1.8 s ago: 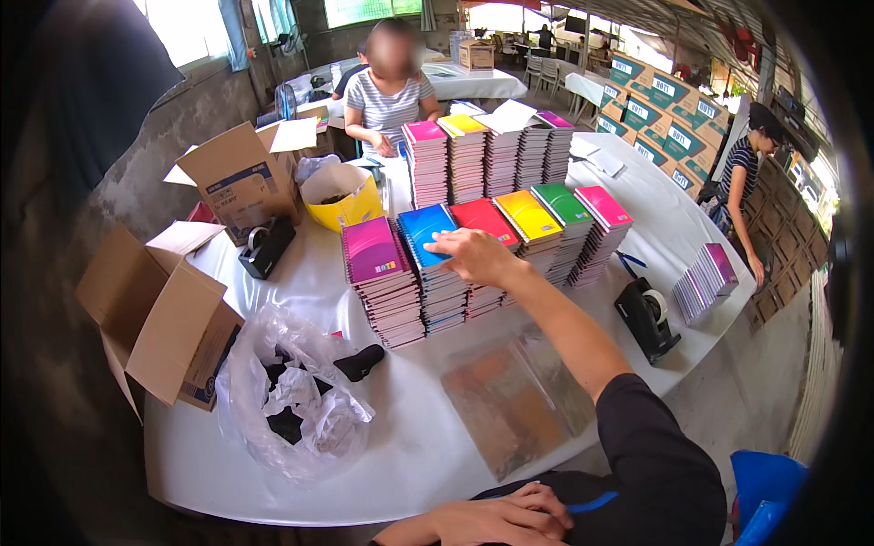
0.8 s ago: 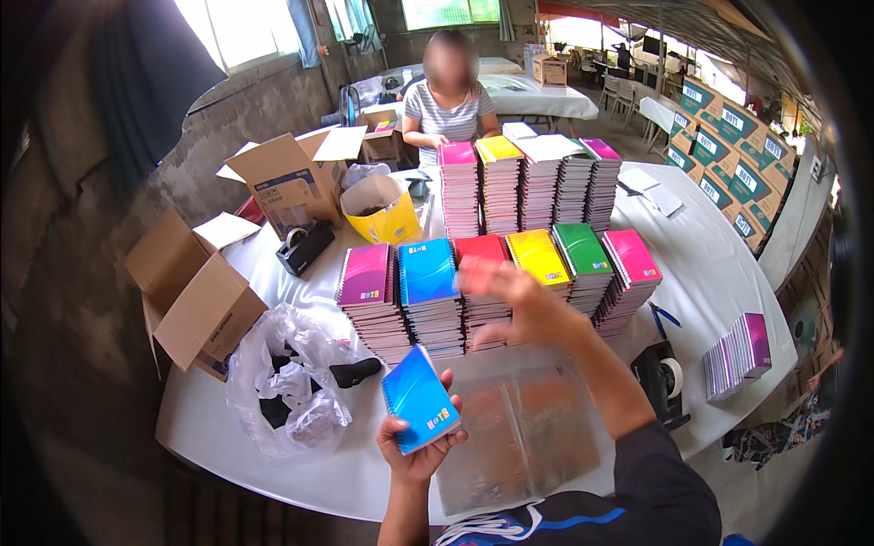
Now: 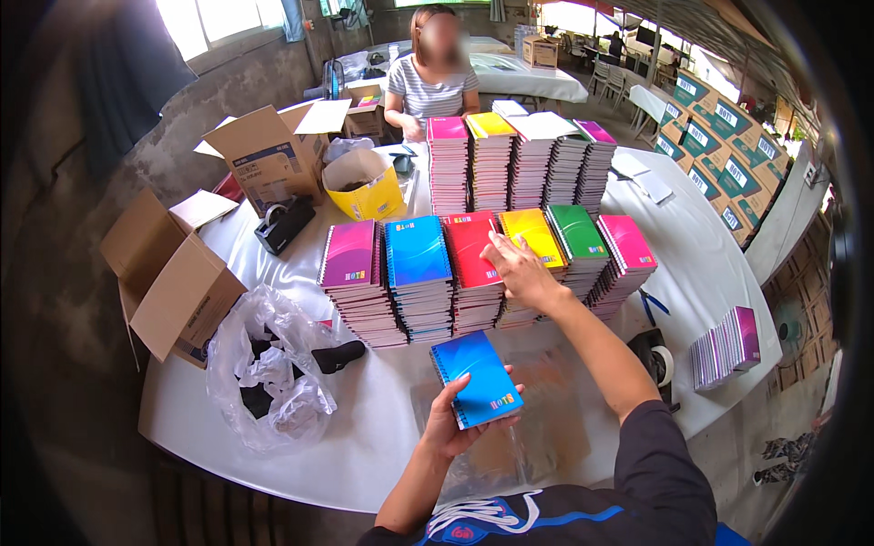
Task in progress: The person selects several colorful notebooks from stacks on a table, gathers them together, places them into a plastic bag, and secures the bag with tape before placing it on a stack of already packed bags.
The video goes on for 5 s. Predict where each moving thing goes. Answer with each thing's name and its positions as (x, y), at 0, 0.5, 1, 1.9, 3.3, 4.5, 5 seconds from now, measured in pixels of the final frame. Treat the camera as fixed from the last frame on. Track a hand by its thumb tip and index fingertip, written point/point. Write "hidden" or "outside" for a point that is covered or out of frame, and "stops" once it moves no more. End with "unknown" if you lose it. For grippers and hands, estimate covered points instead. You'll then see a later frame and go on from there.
bundle of colorful spiral notebooks: (475, 379) (481, 372) (475, 396) (509, 372) (518, 386) (410, 445) (399, 466)
left hand: (462, 374)/(498, 364) (452, 361)/(502, 353) (456, 411)/(491, 358) (469, 366)/(518, 339) (484, 390)/(512, 359) (370, 453)/(405, 413) (349, 460)/(407, 423)
right hand: (503, 273)/(488, 254) (504, 235)/(503, 227) (523, 310)/(511, 248) (531, 404)/(512, 382) (617, 288)/(616, 224) (357, 318)/(338, 259) (429, 430)/(421, 438)

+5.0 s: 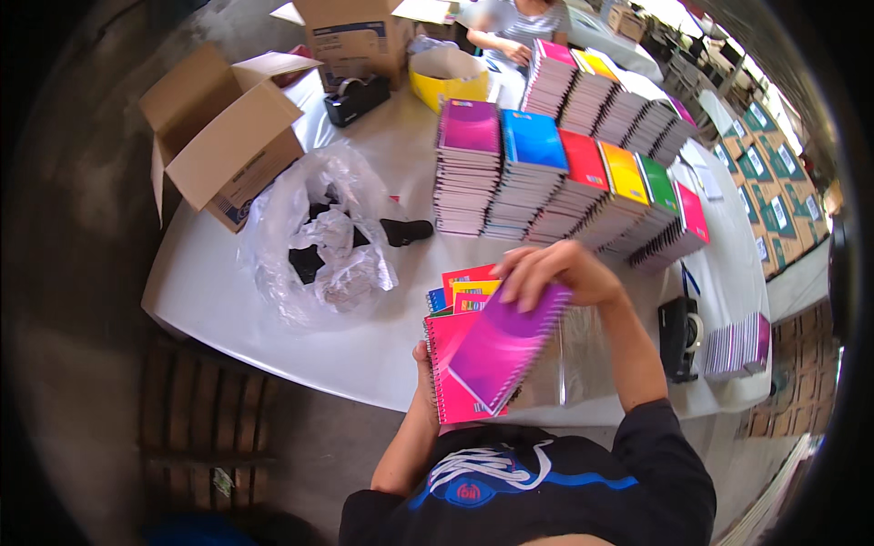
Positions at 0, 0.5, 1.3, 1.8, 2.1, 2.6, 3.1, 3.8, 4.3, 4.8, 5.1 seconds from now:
bundle of colorful spiral notebooks: (478, 352) (531, 394) (557, 358) (553, 357) (560, 336) (573, 333) (544, 329) (555, 323) (547, 329) (553, 329) (555, 330)
clear plastic bag: (557, 366) (557, 366) (557, 366) (557, 366) (557, 366) (557, 366) (557, 366) (557, 366) (557, 366) (556, 339) (560, 343)
left hand: (417, 340)/(475, 314) (504, 372)/(548, 359) (565, 385)/(521, 332) (567, 374)/(534, 332) (546, 363)/(497, 326) (529, 349)/(518, 309) (516, 359)/(507, 301) (571, 379)/(559, 303) (538, 359)/(556, 320) (541, 359)/(556, 319) (545, 359)/(567, 311)
right hand: (534, 310)/(529, 315) (595, 418)/(572, 414) (555, 392)/(573, 323) (545, 378)/(562, 338) (555, 354)/(562, 321) (569, 337)/(567, 321) (539, 336)/(538, 323) (548, 327)/(580, 308) (554, 326)/(574, 309) (581, 358)/(598, 345) (578, 350)/(592, 334)

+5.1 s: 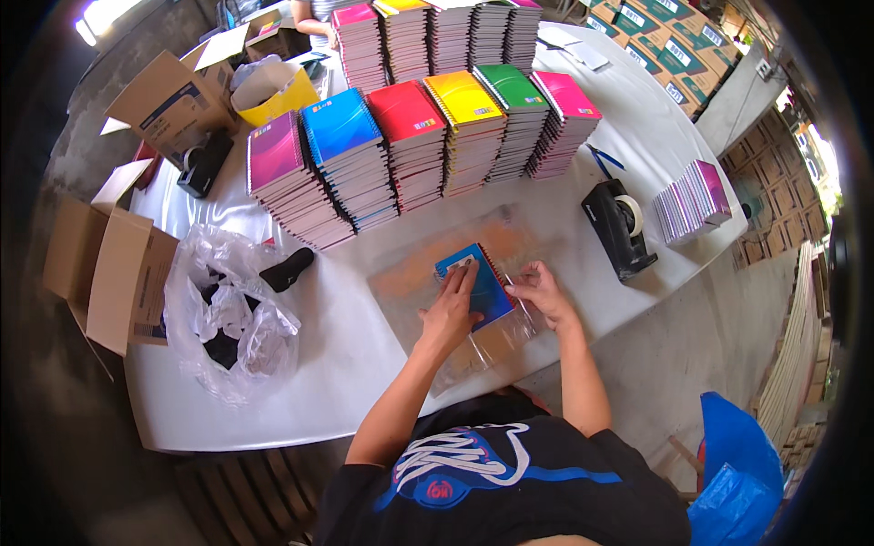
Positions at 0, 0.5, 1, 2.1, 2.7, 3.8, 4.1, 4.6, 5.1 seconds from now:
bundle of colorful spiral notebooks: (474, 287) (467, 281) (473, 285) (478, 288) (468, 289) (478, 288) (476, 289) (455, 319) (455, 318)
clear plastic bag: (478, 303) (488, 302) (479, 314) (486, 305) (515, 295) (473, 303) (476, 293) (456, 332) (457, 327)
left hand: (479, 319)/(477, 263) (483, 307)/(492, 272) (478, 319)/(463, 274) (473, 304)/(464, 276) (463, 301)/(449, 268) (475, 304)/(451, 264) (501, 331)/(410, 296) (458, 365)/(432, 335) (443, 363)/(435, 336)
right hand: (511, 292)/(520, 269) (498, 324)/(493, 306) (490, 275)/(463, 272) (484, 298)/(441, 253) (637, 252)/(634, 263) (485, 288)/(485, 225) (482, 311)/(493, 250) (476, 345)/(477, 288) (489, 333)/(488, 282)

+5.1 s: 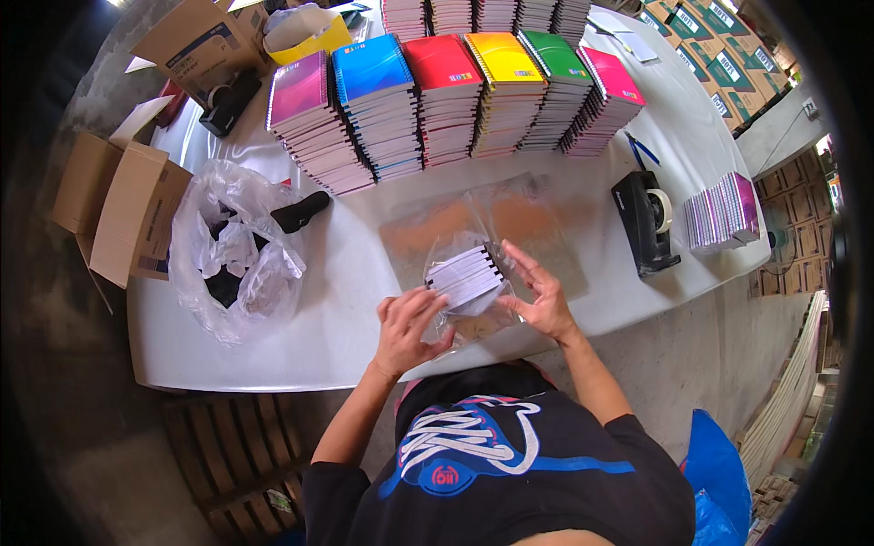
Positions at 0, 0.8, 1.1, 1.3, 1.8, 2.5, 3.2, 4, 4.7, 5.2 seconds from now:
left hand: (446, 327)/(442, 297) (450, 339)/(479, 304) (440, 261)/(449, 236) (406, 228)/(413, 203) (461, 337)/(457, 282) (445, 342)/(449, 280) (440, 352)/(477, 291) (471, 308)/(455, 284) (451, 268)/(418, 252) (437, 259)/(442, 251)
right hand: (498, 303)/(505, 248) (492, 298)/(471, 285) (490, 298)/(470, 285) (488, 299)/(467, 287) (553, 312)/(545, 304) (675, 269)/(666, 259) (460, 280)/(429, 212) (484, 307)/(471, 287) (471, 278)/(456, 225) (467, 276)/(445, 238)

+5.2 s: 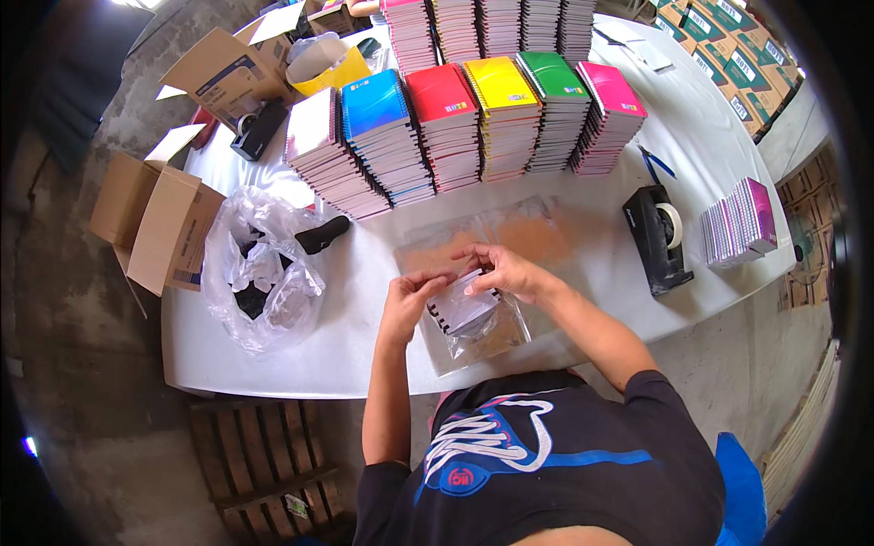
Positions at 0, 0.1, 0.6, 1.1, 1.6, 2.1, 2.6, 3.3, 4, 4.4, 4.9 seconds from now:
left hand: (443, 280)/(450, 273) (432, 263)/(441, 258) (453, 297)/(450, 285) (462, 327)/(471, 314) (451, 326)/(456, 318) (441, 330)/(431, 309) (470, 336)/(457, 306) (439, 335)/(429, 278) (434, 366)/(396, 328) (447, 373)/(438, 319) (431, 350)/(452, 314)
right hand: (470, 296)/(453, 261) (469, 294)/(453, 267) (468, 296)/(461, 285) (575, 275)/(563, 263) (685, 265)/(676, 274) (664, 291)/(657, 293) (471, 314)/(473, 343) (481, 328)/(491, 276) (522, 333)/(528, 295) (489, 346)/(466, 321) (481, 289)/(472, 275)

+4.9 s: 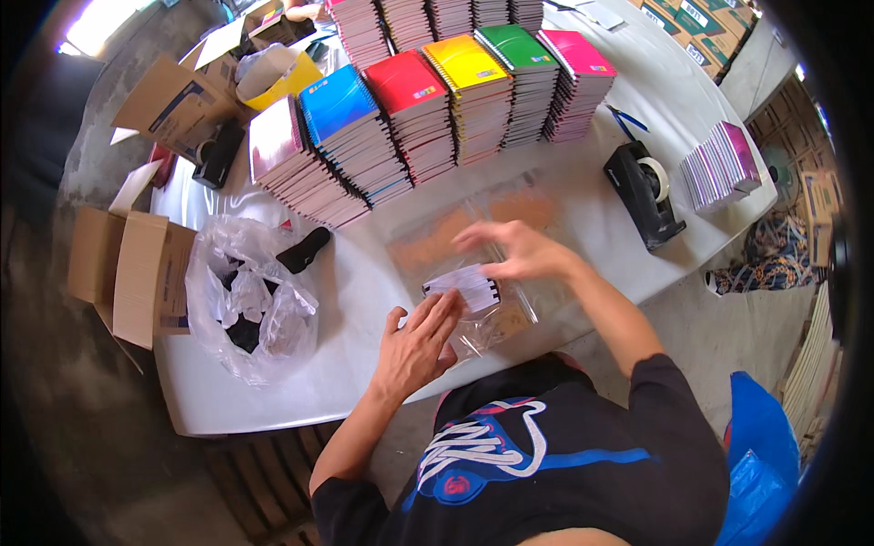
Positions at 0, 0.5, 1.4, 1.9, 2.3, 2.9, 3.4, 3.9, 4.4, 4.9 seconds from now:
clear plastic bag: (464, 296) (455, 301) (463, 306) (466, 296) (472, 295) (470, 287) (465, 282) (472, 280) (465, 290) (459, 297)
left hand: (441, 349)/(456, 308) (434, 357)/(462, 306) (427, 362)/(476, 300) (439, 364)/(486, 306) (481, 316)/(479, 299) (462, 293)/(446, 265) (467, 288)/(457, 274) (458, 275)/(453, 270) (460, 315)/(443, 269) (451, 317)/(462, 302)
right hand: (481, 277)/(469, 264) (667, 195)/(672, 188) (649, 214)/(643, 209) (525, 280)/(484, 220) (512, 277)/(518, 227) (468, 283)/(476, 208) (459, 239)/(443, 224) (471, 278)/(473, 267) (484, 295)/(471, 289) (671, 215)/(670, 221)

